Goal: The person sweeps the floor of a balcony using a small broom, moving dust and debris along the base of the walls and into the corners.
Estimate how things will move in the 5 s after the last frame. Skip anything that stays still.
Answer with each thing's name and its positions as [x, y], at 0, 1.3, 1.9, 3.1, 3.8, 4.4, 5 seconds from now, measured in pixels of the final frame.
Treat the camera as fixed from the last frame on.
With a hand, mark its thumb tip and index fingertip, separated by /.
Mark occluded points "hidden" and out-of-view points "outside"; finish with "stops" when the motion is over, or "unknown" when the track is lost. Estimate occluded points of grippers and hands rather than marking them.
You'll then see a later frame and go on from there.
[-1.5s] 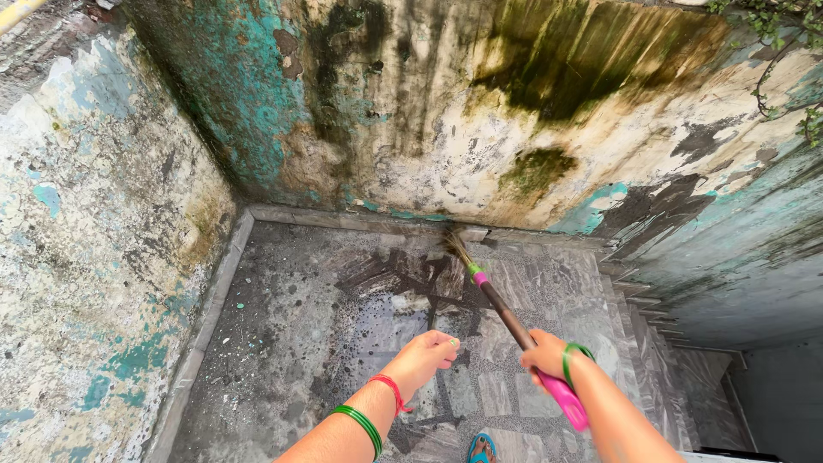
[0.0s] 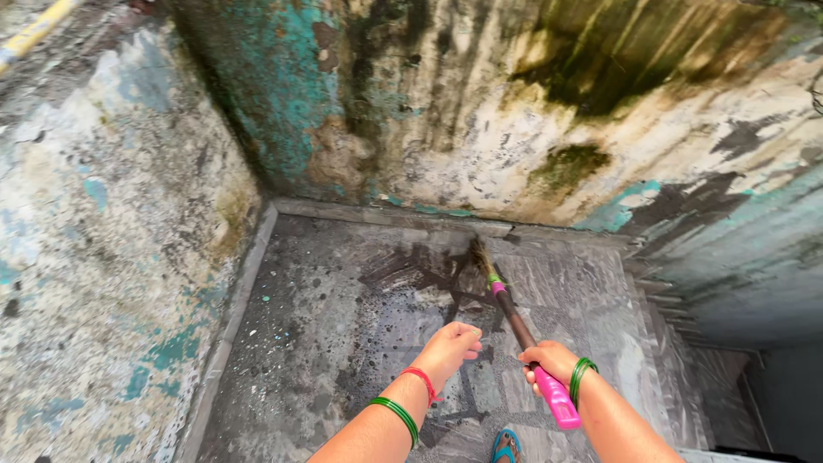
grass broom with pink grip: [511, 313] [621, 324] [621, 325] [569, 334] [472, 317] [437, 307] [430, 310]
left hand: [479, 333]/[480, 334] [583, 334]/[576, 337] [573, 344]/[570, 345] [543, 354]/[540, 354] [441, 365]/[441, 366] [388, 367]/[392, 367] [367, 357]/[374, 357]
right hand: [520, 357]/[526, 360] [722, 408]/[691, 366] [694, 411]/[679, 370] [602, 408]/[601, 395] [487, 377]/[493, 376] [435, 352]/[441, 354] [433, 360]/[437, 360]

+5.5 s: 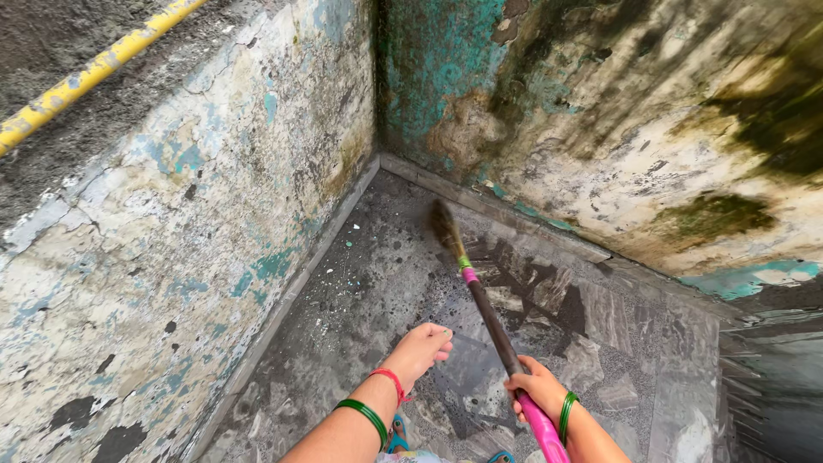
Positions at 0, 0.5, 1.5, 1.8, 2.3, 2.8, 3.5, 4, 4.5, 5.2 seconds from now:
grass broom with pink grip: [481, 301] [458, 315] [446, 251] [450, 263] [465, 269] [446, 250] [452, 289] [438, 286] [447, 290] [410, 239]
left hand: [448, 333]/[449, 337] [449, 334]/[449, 337] [410, 310]/[414, 312] [408, 290]/[412, 294] [406, 307]/[410, 310] [405, 300]/[409, 302] [398, 315]/[404, 318] [413, 313]/[417, 315] [412, 316]/[416, 317] [368, 301]/[375, 301]
right hand: [510, 384]/[511, 365] [503, 400]/[502, 363] [450, 290]/[455, 292] [481, 338]/[480, 314] [519, 338]/[511, 300] [501, 309]/[490, 277] [520, 362]/[509, 329] [492, 351]/[480, 320] [484, 358]/[483, 345] [437, 303]/[438, 287]

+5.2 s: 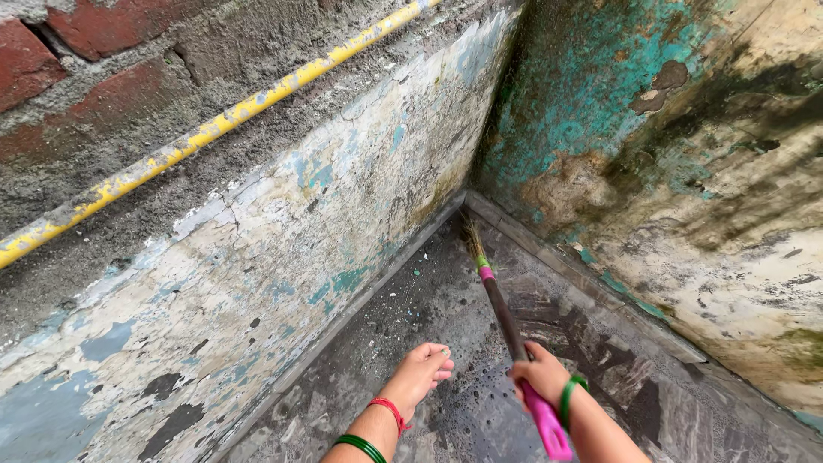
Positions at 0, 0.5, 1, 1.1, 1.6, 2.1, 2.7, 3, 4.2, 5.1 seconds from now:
grass broom with pink grip: [495, 296] [511, 308] [507, 301] [518, 317] [502, 302] [520, 315] [546, 359] [511, 384] outside outside
left hand: [445, 351]/[449, 352] [445, 364]/[450, 365] [466, 364]/[467, 366] [458, 363]/[462, 364] [468, 369]/[471, 370] [463, 378]/[466, 378] [489, 386]/[491, 385] [466, 401]/[467, 400] outside outside
right hand: [511, 372]/[513, 353] [573, 392]/[560, 349] [547, 368]/[537, 337] [582, 406]/[567, 361] [549, 369]/[536, 336] [543, 385]/[542, 363] outside/[592, 424] outside/[549, 442] outside outside

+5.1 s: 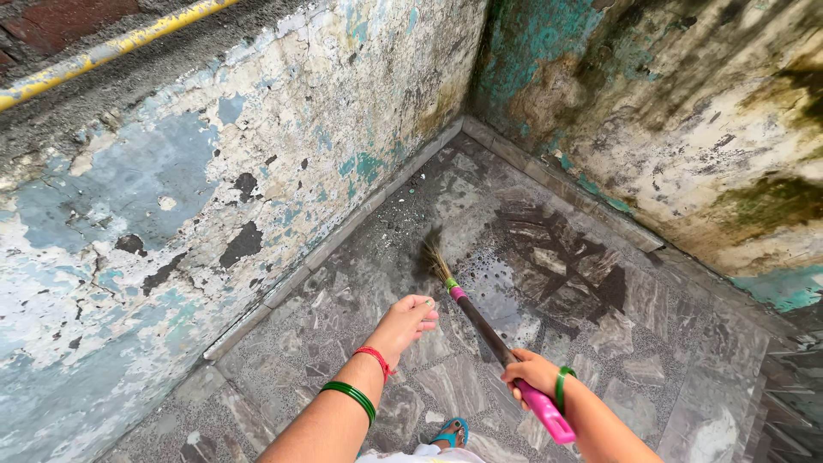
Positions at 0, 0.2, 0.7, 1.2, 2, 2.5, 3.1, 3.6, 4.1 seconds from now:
grass broom with pink grip: [471, 313] [468, 301] [426, 315] [381, 343] [434, 279] [400, 306] [427, 298] [472, 261] [482, 275]
left hand: [429, 303]/[433, 304] [414, 302]/[418, 303] [391, 313]/[399, 314] [364, 322]/[370, 324] [354, 323]/[361, 324] [367, 311]/[375, 312] [389, 302]/[394, 304] [375, 300]/[382, 301] [371, 317]/[379, 319]
right hand: [505, 380]/[504, 368] [510, 389]/[510, 364] [528, 389]/[517, 354] [468, 358]/[455, 340] [474, 314]/[485, 299] [462, 324]/[467, 316] [496, 314]/[499, 301] [535, 286]/[541, 273] [535, 298]/[535, 285]

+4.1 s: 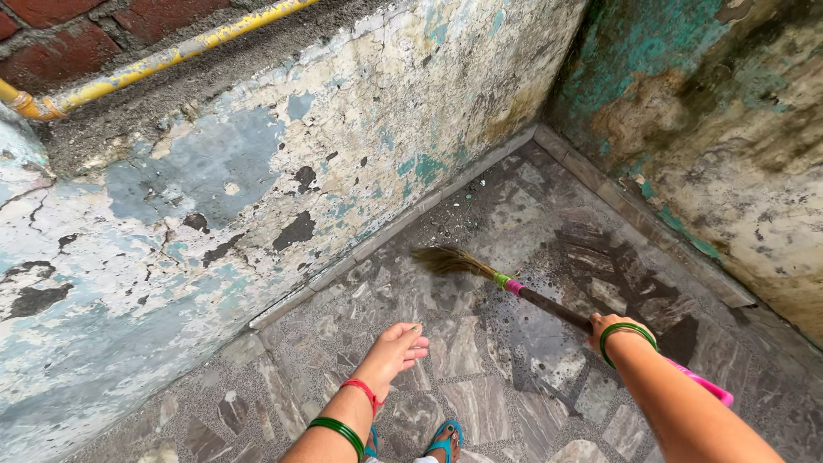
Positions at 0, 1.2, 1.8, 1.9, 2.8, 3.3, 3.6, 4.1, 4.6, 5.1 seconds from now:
grass broom with pink grip: [538, 300] [482, 332] [504, 288] [495, 301] [481, 296] [458, 278] [440, 253] [439, 324] [375, 270] [422, 306]
left hand: [416, 327]/[423, 330] [450, 322]/[453, 325] [417, 335]/[422, 336] [426, 328]/[431, 330] [390, 278]/[397, 283] [362, 262]/[372, 268] [362, 272]/[373, 277] [326, 270]/[337, 275] [300, 266]/[313, 272] [318, 270]/[332, 275]
right hand: [593, 338]/[596, 324] [551, 371]/[557, 365] [556, 341]/[566, 326] [562, 351]/[570, 336] [532, 344]/[544, 338] [470, 352]/[483, 369] [423, 312]/[429, 318] [412, 305]/[413, 309] [352, 287]/[352, 292] [385, 335]/[402, 337]

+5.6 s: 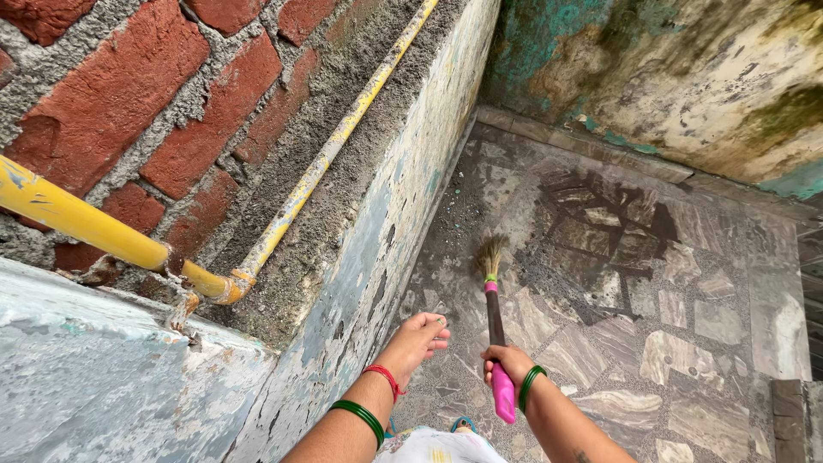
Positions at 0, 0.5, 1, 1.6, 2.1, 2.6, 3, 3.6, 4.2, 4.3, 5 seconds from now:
grass broom with pink grip: [492, 306] [479, 270] [494, 275] [512, 265] [511, 273] [505, 299] [484, 278] [471, 290] [433, 285] [429, 288] [462, 290]
left hand: [441, 321]/[446, 324] [424, 330]/[428, 331] [438, 322]/[441, 325] [473, 315]/[477, 315] [468, 314]/[471, 314] [453, 326]/[456, 326] [446, 340]/[449, 339] [407, 368]/[411, 366] [397, 371]/[406, 367] [398, 369]/[406, 367] [398, 354]/[404, 355]
right hand: [485, 354]/[490, 353] [480, 324]/[485, 321] [505, 327]/[509, 319] [527, 313]/[529, 304] [524, 334]/[528, 318] [514, 355]/[519, 347] [497, 336]/[500, 325] [469, 349]/[474, 342] [421, 360]/[432, 344] [438, 366]/[445, 345] [424, 336]/[433, 331]

